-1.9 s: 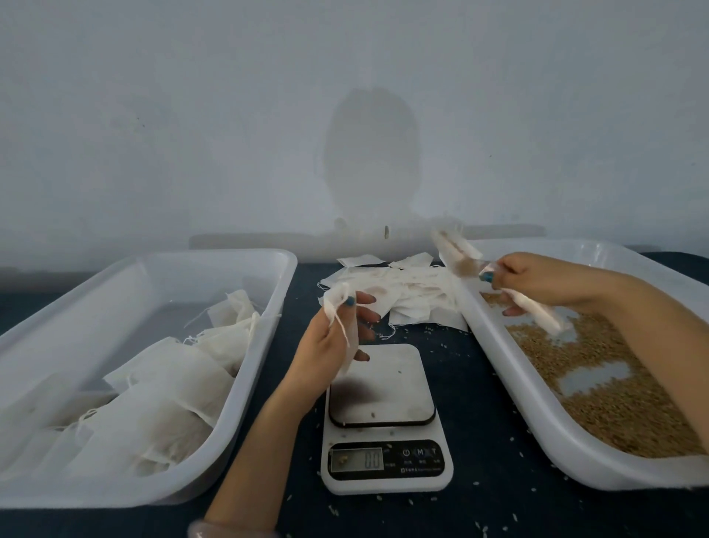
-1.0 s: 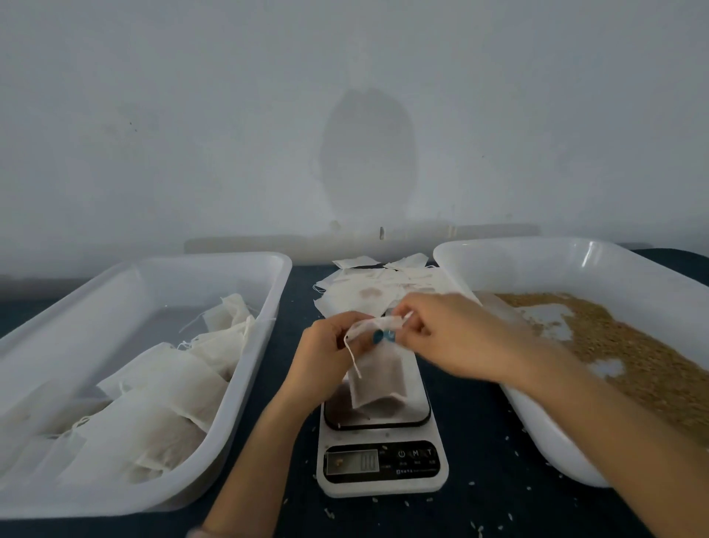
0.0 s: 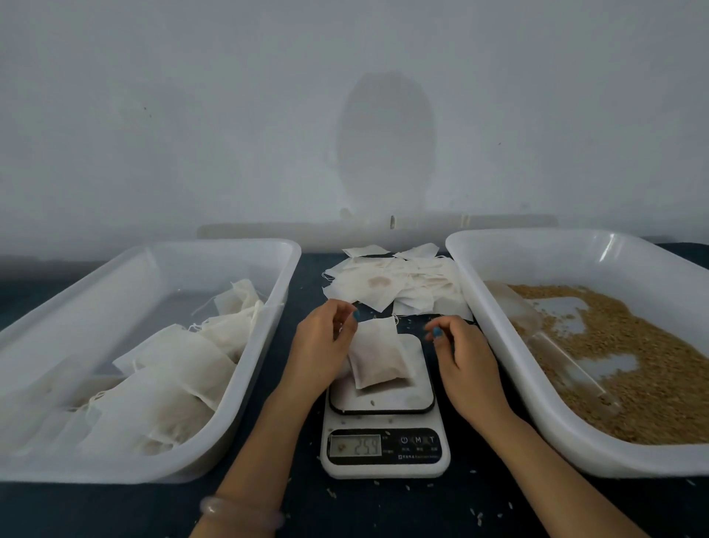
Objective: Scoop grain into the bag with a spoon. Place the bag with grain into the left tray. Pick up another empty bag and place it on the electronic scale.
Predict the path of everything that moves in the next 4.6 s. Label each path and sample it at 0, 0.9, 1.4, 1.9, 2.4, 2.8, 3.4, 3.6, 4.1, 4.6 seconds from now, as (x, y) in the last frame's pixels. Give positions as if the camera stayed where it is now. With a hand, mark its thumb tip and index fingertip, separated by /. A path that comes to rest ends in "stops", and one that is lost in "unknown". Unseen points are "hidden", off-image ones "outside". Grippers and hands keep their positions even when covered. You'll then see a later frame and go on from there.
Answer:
white drawstring filter bag: (377, 354) (359, 282) (248, 261) (259, 273) (269, 283) stops
white drawstring filter bag: hidden hidden hidden hidden (384, 302) (351, 301) (412, 315) (412, 324) (415, 323) (413, 318)
left hand: (354, 312)/(355, 311) (349, 266)/(351, 264) (240, 242)/(238, 247) (299, 235)/(290, 230) (386, 312)/(382, 311) (339, 284)/(352, 281) (414, 329)/(411, 320) (437, 343)/(414, 308) (425, 334)/(411, 312) (396, 313)/(399, 312)
right hand: (436, 332)/(425, 331) (423, 337)/(419, 330) (418, 339)/(413, 326) (420, 339)/(413, 327) (421, 339)/(415, 324) (418, 336)/(414, 322) (425, 309)/(413, 307) (426, 310)/(420, 307) (422, 316)/(420, 318) (423, 309)/(437, 319)

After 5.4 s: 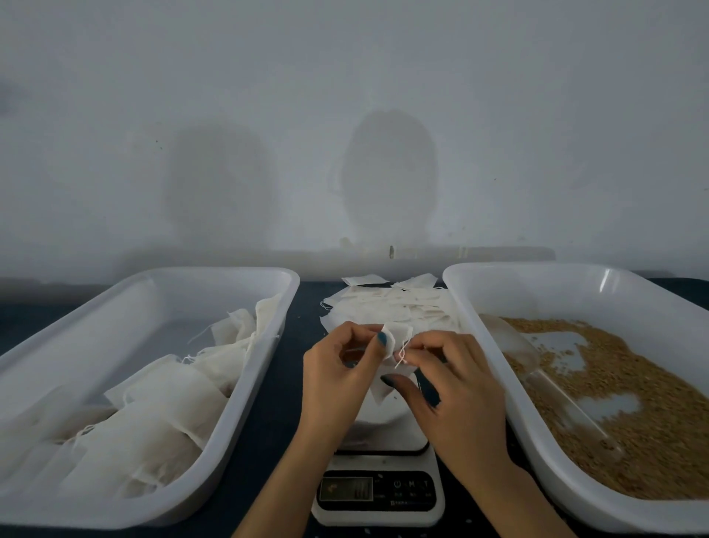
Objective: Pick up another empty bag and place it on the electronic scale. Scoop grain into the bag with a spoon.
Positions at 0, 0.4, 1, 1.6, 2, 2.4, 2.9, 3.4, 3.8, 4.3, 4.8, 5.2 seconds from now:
clear plastic scoop: (536, 371) (536, 371) (536, 371) (536, 371) (555, 370) (613, 357) (641, 414) (591, 412) (569, 342) (497, 322) (460, 298) (452, 289)
white drawstring filter bag: (390, 366) (396, 373) (381, 387) (363, 354) (366, 354) (366, 355) (366, 356) (369, 356) (375, 361) (377, 371) (384, 372) (377, 372)
left hand: (385, 332)/(387, 341) (430, 385)/(410, 325) (412, 390)/(417, 370) (379, 357)/(374, 350) (380, 359)/(376, 352) (382, 360)/(377, 349) (382, 361)/(378, 348) (386, 362)/(379, 352) (400, 365)/(392, 353) (399, 372)/(397, 351) (408, 377)/(405, 347) (402, 369)/(398, 360)
right hand: (389, 367)/(402, 355) (410, 354)/(407, 347) (393, 367)/(394, 361) (487, 312)/(476, 287) (543, 375)/(577, 397) (594, 358)/(608, 372) (635, 417)/(650, 432) (594, 411)/(587, 423) (580, 346)/(570, 361) (515, 319)/(505, 326) (462, 298)/(477, 300) (460, 287)/(479, 285)

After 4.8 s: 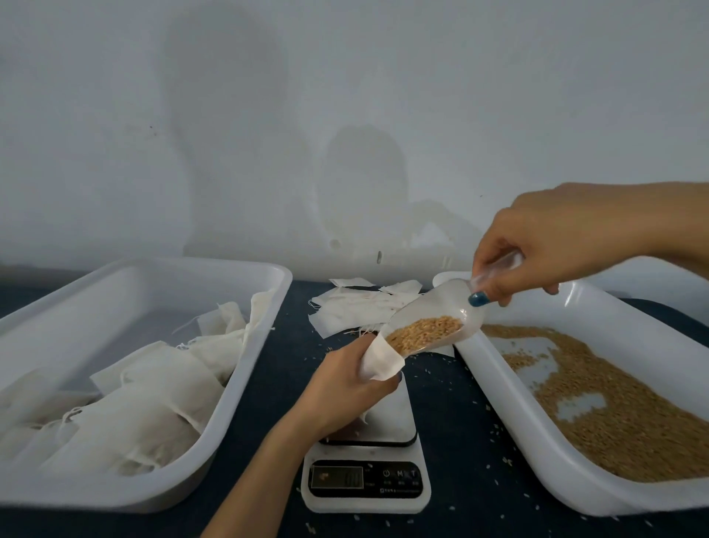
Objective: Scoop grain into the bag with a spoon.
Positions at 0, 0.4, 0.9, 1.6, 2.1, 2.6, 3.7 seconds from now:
clear plastic scoop: (470, 293) (465, 284) (537, 320) (534, 355) (532, 381) stops
white drawstring filter bag: (379, 366) (372, 366) (356, 361) (343, 360) (366, 378) (363, 386) (371, 381)
left hand: (403, 372)/(399, 344) (396, 364)/(392, 356) (360, 326)/(376, 339) (347, 307)/(360, 326) (345, 316)/(362, 345) (333, 328)/(344, 349) (364, 353)/(379, 346)
right hand: (466, 296)/(475, 300) (466, 285)/(478, 286) (529, 316)/(534, 339) (397, 359)/(399, 335) (369, 357)/(367, 365) (414, 359)/(405, 355) (419, 361)/(409, 356)

